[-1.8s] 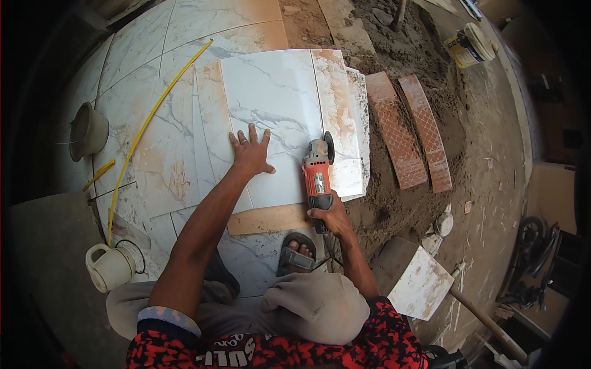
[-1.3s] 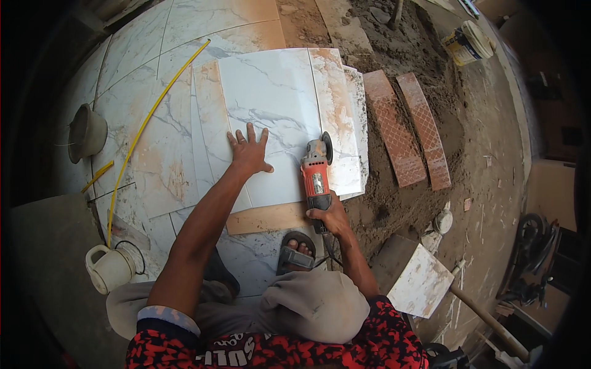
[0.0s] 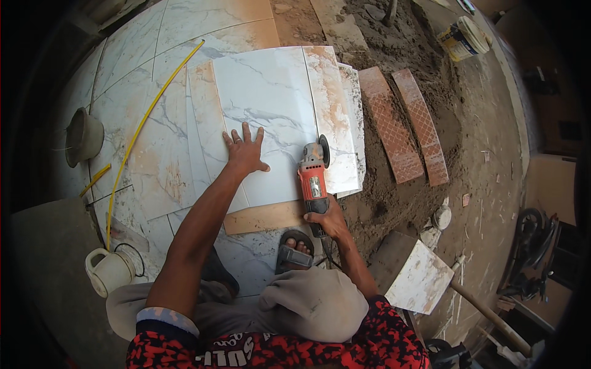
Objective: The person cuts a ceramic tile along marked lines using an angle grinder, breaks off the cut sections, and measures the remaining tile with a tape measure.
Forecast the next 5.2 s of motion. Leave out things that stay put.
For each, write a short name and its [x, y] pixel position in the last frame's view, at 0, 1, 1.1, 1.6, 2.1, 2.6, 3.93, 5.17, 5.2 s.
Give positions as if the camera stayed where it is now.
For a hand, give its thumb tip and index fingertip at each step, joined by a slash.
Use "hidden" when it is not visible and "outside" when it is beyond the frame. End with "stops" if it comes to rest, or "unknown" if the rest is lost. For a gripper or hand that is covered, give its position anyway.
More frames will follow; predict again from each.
red angle grinder: [313, 184] [316, 188] [314, 187] [314, 188] [314, 190] [314, 192] [316, 198] stops
right hand: [308, 218]/[318, 198] [310, 222]/[318, 202] [310, 222]/[318, 202] [309, 223]/[317, 203] [309, 224]/[316, 205] [309, 227]/[316, 208] [310, 232]/[317, 213] stops

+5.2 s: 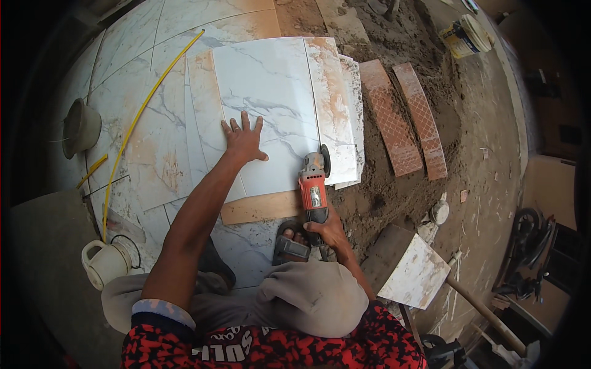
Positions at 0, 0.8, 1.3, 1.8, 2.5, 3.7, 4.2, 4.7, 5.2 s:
red angle grinder: [313, 193] [314, 195] [313, 197] [315, 199] [315, 201] [322, 206] [352, 201] [399, 250] [407, 276]
left hand: [263, 161]/[259, 117] [262, 160]/[258, 117] [262, 161]/[258, 117] [262, 161]/[258, 117] [262, 162]/[258, 119] [275, 159]/[266, 130] [344, 182]/[357, 189] [317, 187]/[316, 178] [204, 158]/[207, 149]
right hand: [308, 227]/[315, 207] [308, 230]/[315, 210] [308, 232]/[316, 211] [308, 234]/[316, 212] [308, 237]/[316, 215] [318, 243]/[326, 220] [340, 235]/[344, 215] [381, 261]/[394, 261] [393, 279]/[406, 288]

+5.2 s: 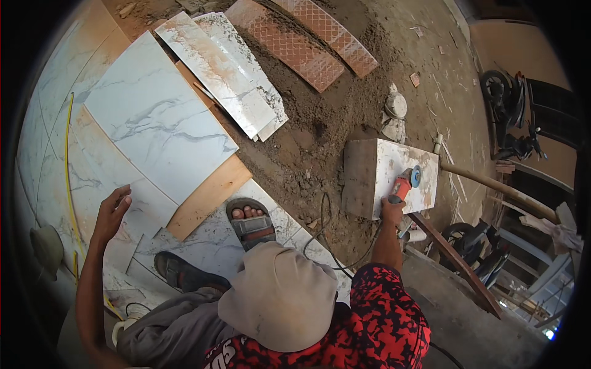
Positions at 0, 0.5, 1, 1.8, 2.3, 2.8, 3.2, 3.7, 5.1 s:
red angle grinder: [402, 187] [398, 201] [402, 198] stops
large white marble-pattern tile: [159, 120] [159, 120] [159, 120] [143, 132] [152, 127] [156, 123] [179, 121] [186, 116] [198, 121]
dusty cut tile strip: [120, 168] [120, 168] [122, 165] [97, 220] [104, 233] [98, 232] stops
left hand: [128, 197]/[129, 186] [125, 191]/[107, 185] [152, 155]/[120, 150] [119, 215]/[92, 204] [125, 232]/[102, 220] [131, 179]/[129, 184] [163, 186]/[168, 194] [118, 151]/[116, 150] [144, 210]/[150, 212]
right hand: [385, 200]/[404, 203] [243, 329]/[226, 324] [253, 236]/[249, 211] [234, 142]/[240, 118] [239, 141]/[253, 125] [238, 140]/[252, 129] [267, 111]/[272, 104] [283, 97]/[288, 96] [257, 55]/[261, 53]

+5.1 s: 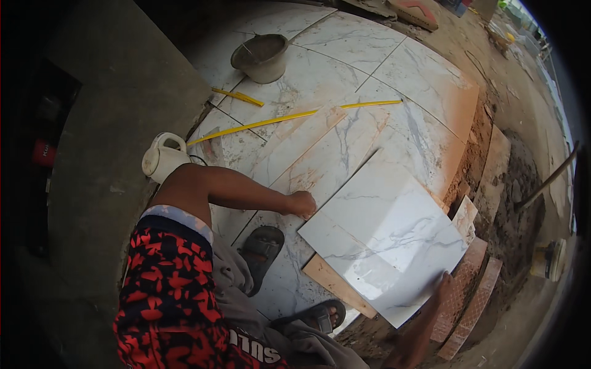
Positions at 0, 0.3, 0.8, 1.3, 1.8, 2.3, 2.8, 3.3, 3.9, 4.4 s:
yellow tape measure: [280, 119] [280, 119] [278, 101] [284, 100] [300, 105] [301, 95] [366, 177] [306, 235] [293, 224] [286, 216]
left hand: [316, 208]/[313, 212] [294, 125]/[289, 114] [293, 115]/[288, 111] [328, 114]/[337, 108] [325, 127]/[328, 117] [337, 105]/[338, 100] [355, 181]/[353, 180] [291, 222]/[287, 219] [298, 227]/[295, 225] [300, 227]/[297, 228]
right hand: [446, 273]/[446, 273] [425, 300]/[424, 297] [398, 289]/[406, 287] [390, 261]/[398, 254] [391, 261]/[399, 253] [390, 259]/[398, 252] [429, 271]/[453, 269] [370, 301]/[380, 295] [378, 309]/[383, 305] [378, 312]/[382, 310]

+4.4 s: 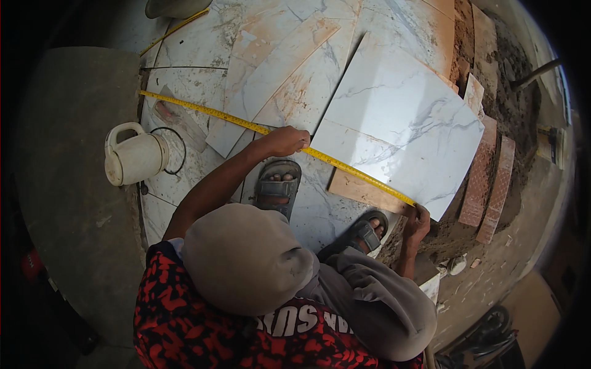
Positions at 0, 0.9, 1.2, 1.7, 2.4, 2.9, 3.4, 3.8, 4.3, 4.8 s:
yellow tape measure: [286, 140] [287, 140] [287, 140] [285, 139] [289, 146] [290, 148] [290, 148] [289, 148] [293, 153] [305, 158]
left hand: [305, 145]/[302, 147] [306, 145]/[303, 147] [304, 145]/[303, 147] [304, 146]/[303, 147] [309, 154]/[309, 153] [311, 157]/[312, 155] [311, 157]/[311, 156] [311, 157]/[310, 155] [306, 156]/[303, 154] [306, 156]/[302, 154]

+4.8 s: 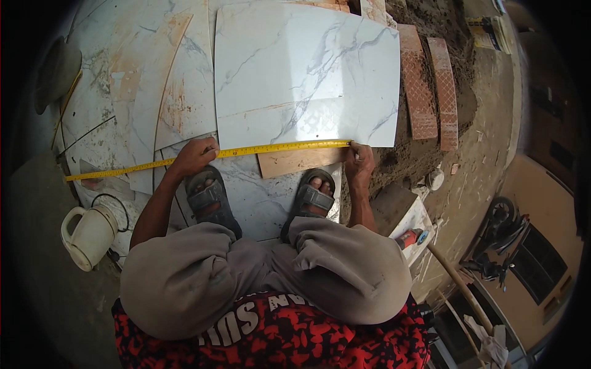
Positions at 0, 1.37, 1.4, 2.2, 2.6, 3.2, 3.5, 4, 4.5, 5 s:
yellow tape measure: [217, 155] [215, 94] [210, 80] [198, 18] [196, 19] [196, 21] [207, 18] [212, 18] stops
left hand: [217, 153]/[214, 152] [205, 98]/[203, 99] [206, 79]/[203, 81] [216, 14]/[215, 17] [217, 16]/[217, 18] [214, 17]/[216, 19] stops
right hand: [352, 148]/[353, 146] [367, 112]/[368, 106] [370, 97]/[371, 91] [360, 27]/[362, 23] [360, 27]/[363, 25] [359, 28]/[363, 25] [359, 26]/[361, 23] [355, 27]/[357, 25] [353, 26]/[356, 26] [358, 16]/[360, 15]

